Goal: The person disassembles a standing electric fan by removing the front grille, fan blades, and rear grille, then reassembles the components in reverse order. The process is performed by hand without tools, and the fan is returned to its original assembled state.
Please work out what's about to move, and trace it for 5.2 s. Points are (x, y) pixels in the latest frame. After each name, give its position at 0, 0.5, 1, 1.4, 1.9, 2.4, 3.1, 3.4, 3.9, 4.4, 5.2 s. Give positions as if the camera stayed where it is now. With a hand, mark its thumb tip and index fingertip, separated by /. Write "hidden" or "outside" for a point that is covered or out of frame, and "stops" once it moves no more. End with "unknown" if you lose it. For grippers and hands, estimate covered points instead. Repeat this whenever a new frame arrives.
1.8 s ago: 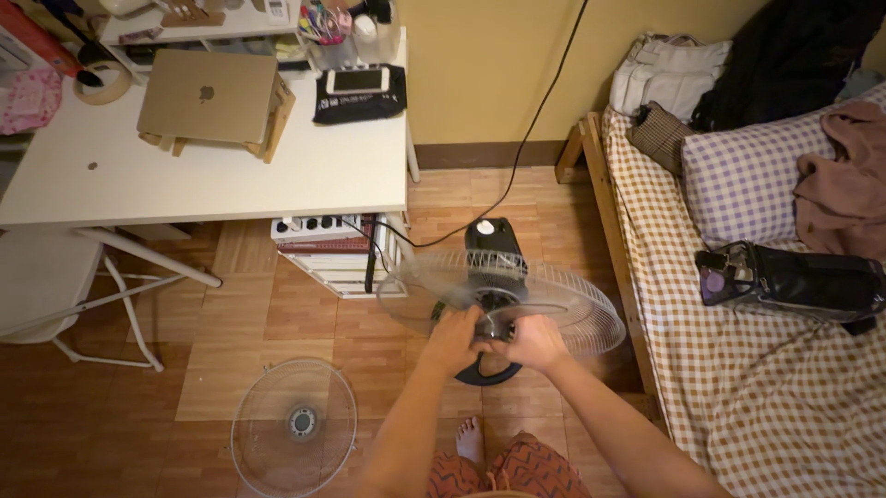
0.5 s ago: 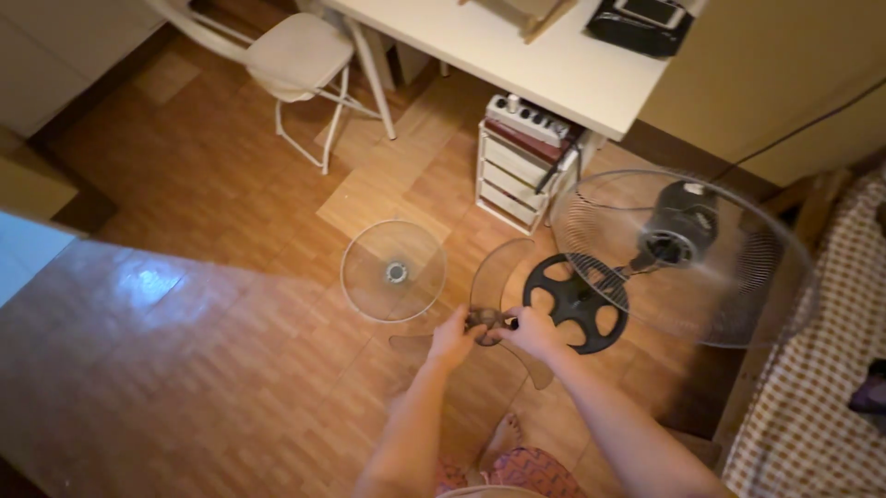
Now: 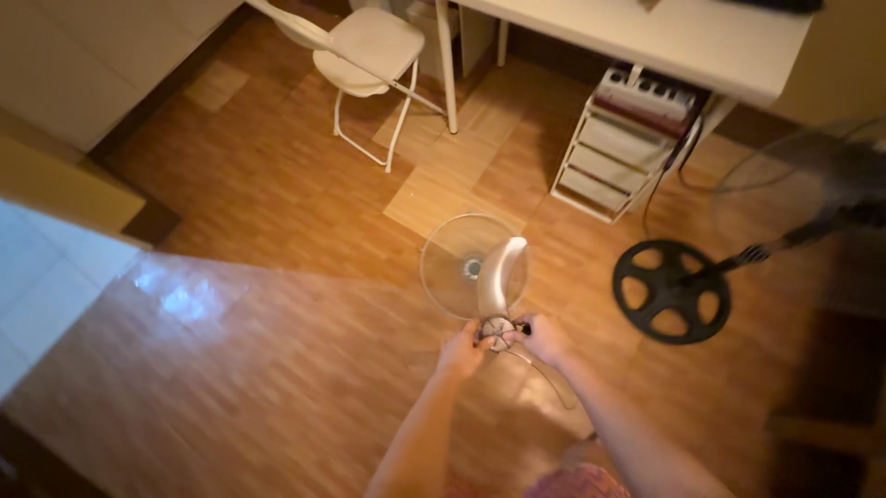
translucent three-blade fan propeller: (497, 333) (398, 342) (402, 344) (399, 341) (403, 338) (403, 338) (403, 338) (403, 338) hidden hidden hidden
black round blade cap: (526, 328) (430, 339) (443, 349) (435, 345) (436, 351) (429, 357) (429, 357) (429, 357) hidden hidden hidden
left hand: (491, 340)/(476, 322) (417, 353)/(409, 348) (413, 349)/(403, 350) (411, 346)/(401, 343) (433, 363)/(437, 359) (434, 365)/(436, 362) (519, 359)/(528, 346) (651, 354)/(657, 345) (802, 312)/(805, 297) (828, 211)/(833, 195) outside/(857, 196)
right hand: (506, 337)/(516, 326) (426, 345)/(429, 333) (444, 333)/(442, 339) (434, 342)/(437, 338) (444, 360)/(441, 348) (454, 352)/(450, 345) (545, 357)/(543, 346) (655, 361)/(650, 348) (816, 315)/(803, 305) (877, 224)/(852, 226) (851, 216)/(860, 233)

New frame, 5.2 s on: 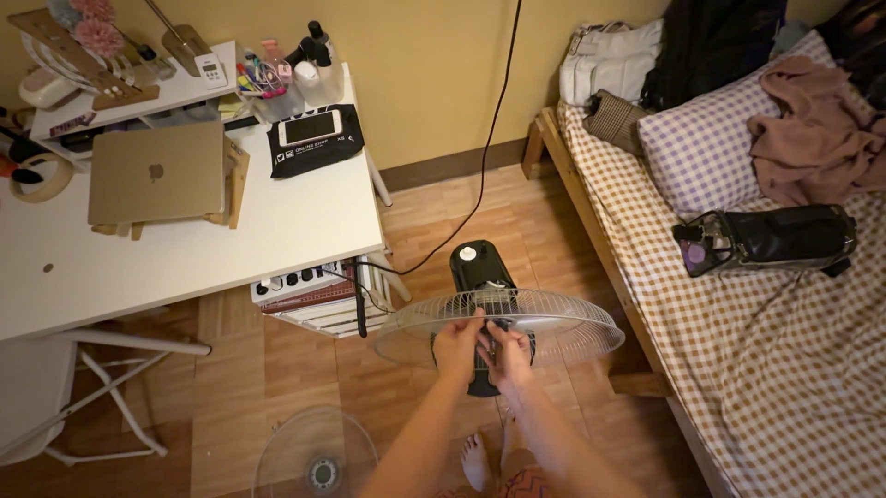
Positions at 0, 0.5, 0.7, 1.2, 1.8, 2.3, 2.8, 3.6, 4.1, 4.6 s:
left hand: (479, 315)/(475, 327) (482, 324)/(480, 327) (484, 330)/(475, 322) (490, 341)/(480, 323) (482, 328)/(488, 313) (485, 331)/(487, 308) (479, 328)/(477, 306) (484, 307)/(488, 302) stops
right hand: (489, 329)/(508, 328) (501, 328)/(505, 327) (495, 334)/(501, 325) (508, 331)/(514, 328) (499, 326)/(496, 328) (510, 332)/(511, 328) (493, 328)/(501, 323) (508, 327)/(508, 319) (495, 328)/(509, 326) (509, 322)/(519, 319)

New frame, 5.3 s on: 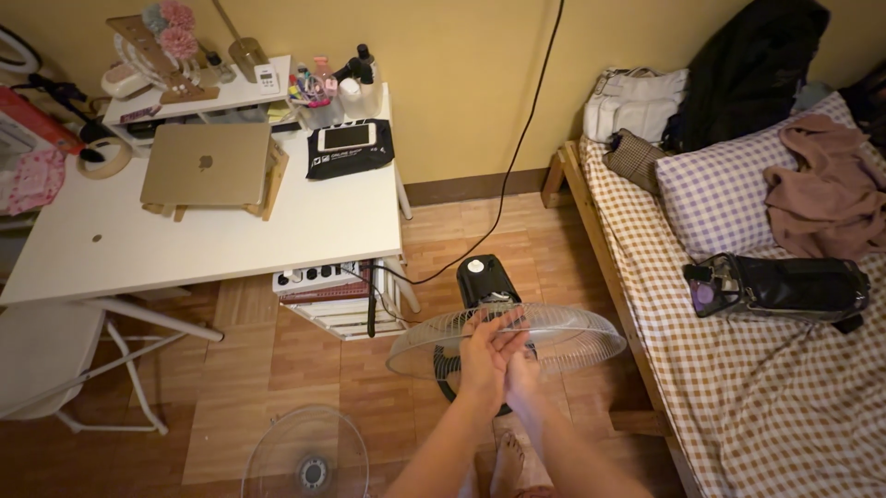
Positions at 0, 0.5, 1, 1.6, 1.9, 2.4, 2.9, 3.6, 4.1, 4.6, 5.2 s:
white wire rear fan grille: (505, 340) (505, 354) (517, 394) outside outside outside outside outside stops
black ring lock nut: hidden (515, 362) (518, 387) outside outside outside outside outside outside outside outside
left hand: (493, 321)/(492, 308) (496, 327)/(494, 313) (498, 356)/(497, 337) (495, 486)/(496, 469) outside outside outside outside outside outside outside
right hand: (513, 338)/(507, 339) (498, 351)/(518, 347) (524, 368)/(521, 363) (542, 497)/(523, 470) outside outside outside outside outside outside outside

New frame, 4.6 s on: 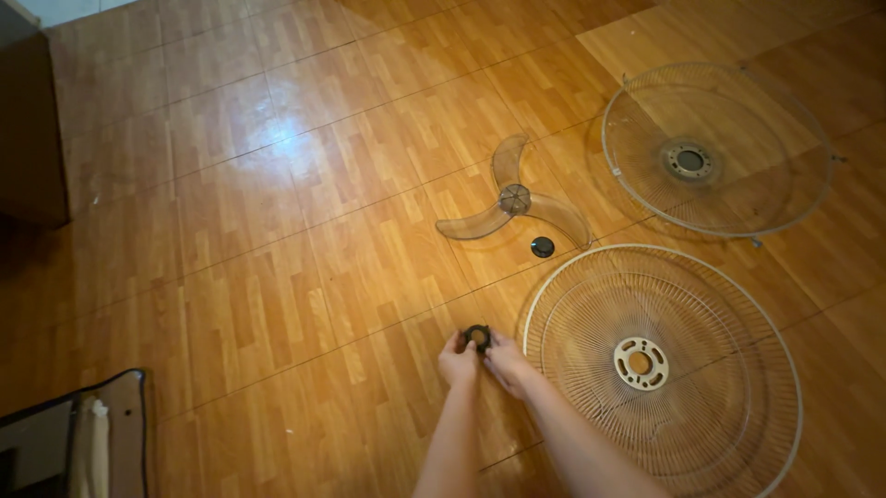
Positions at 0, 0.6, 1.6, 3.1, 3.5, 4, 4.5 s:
black ring lock nut: (478, 338) (429, 336) stops
left hand: (473, 337)/(455, 329) (485, 416)/(500, 401) unknown
right hand: (488, 351)/(486, 324) (712, 435)/(637, 426) unknown

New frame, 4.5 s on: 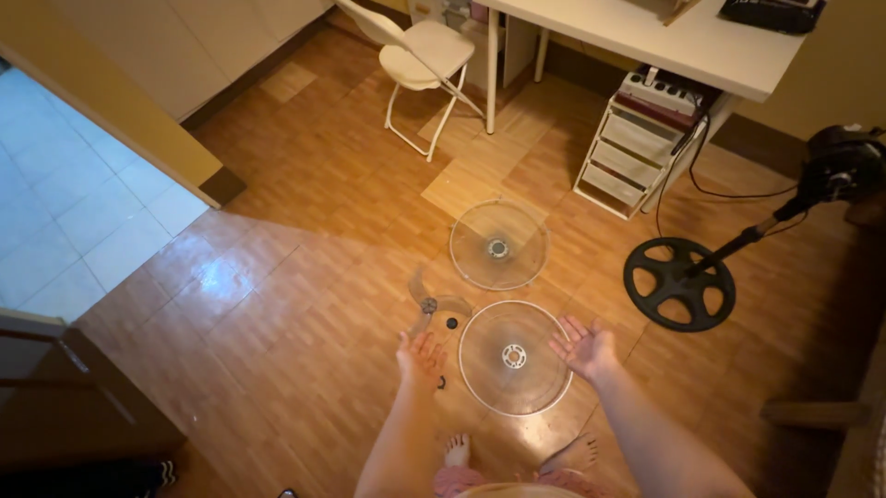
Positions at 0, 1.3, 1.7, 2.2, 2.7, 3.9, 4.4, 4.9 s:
black ring lock nut: (440, 382) (440, 382) (440, 382) (440, 382) (440, 382) (450, 371) (452, 368) (475, 341)
left hand: (400, 333)/(425, 331) (458, 280)/(473, 285) (507, 261)/(515, 263) (489, 278)/(490, 280) (453, 356)/(458, 358) (450, 381)/(448, 377) (452, 378)/(449, 376) (476, 364)/(473, 365)
right hand: (596, 319)/(565, 316) (585, 284)/(564, 284) (609, 230)/(589, 236) (593, 250)/(579, 256) (567, 336)/(558, 336) (461, 367)/(451, 364) (458, 374)/(445, 365) (474, 349)/(473, 335)

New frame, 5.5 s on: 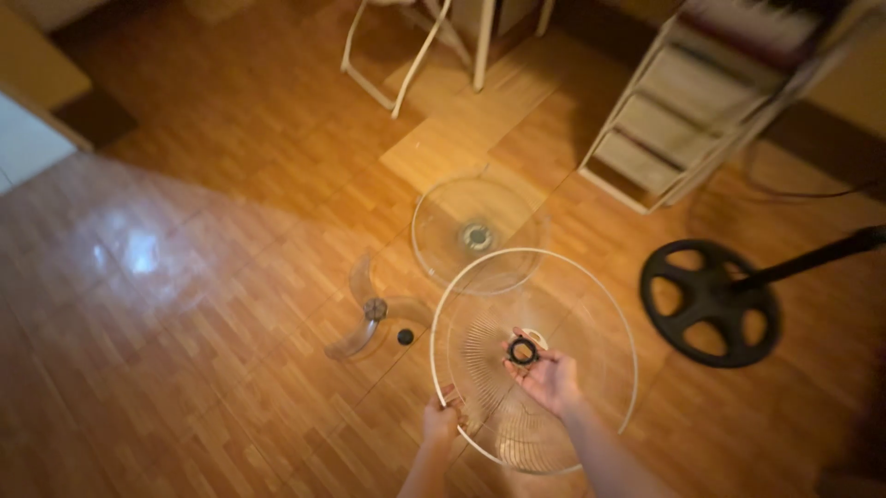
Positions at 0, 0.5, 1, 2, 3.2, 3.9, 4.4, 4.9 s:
white wire rear fan grille: (530, 354) (755, 341) outside hidden outside outside outside outside
black ring lock nut: (522, 351) (835, 370) outside hidden hidden hidden outside outside
left hand: (455, 409)/(453, 385) (484, 432)/(467, 380) (519, 442)/(508, 390) outside outside outside outside outside
right hand: (541, 348)/(517, 332) (781, 349)/(706, 304) outside outside outside outside outside outside

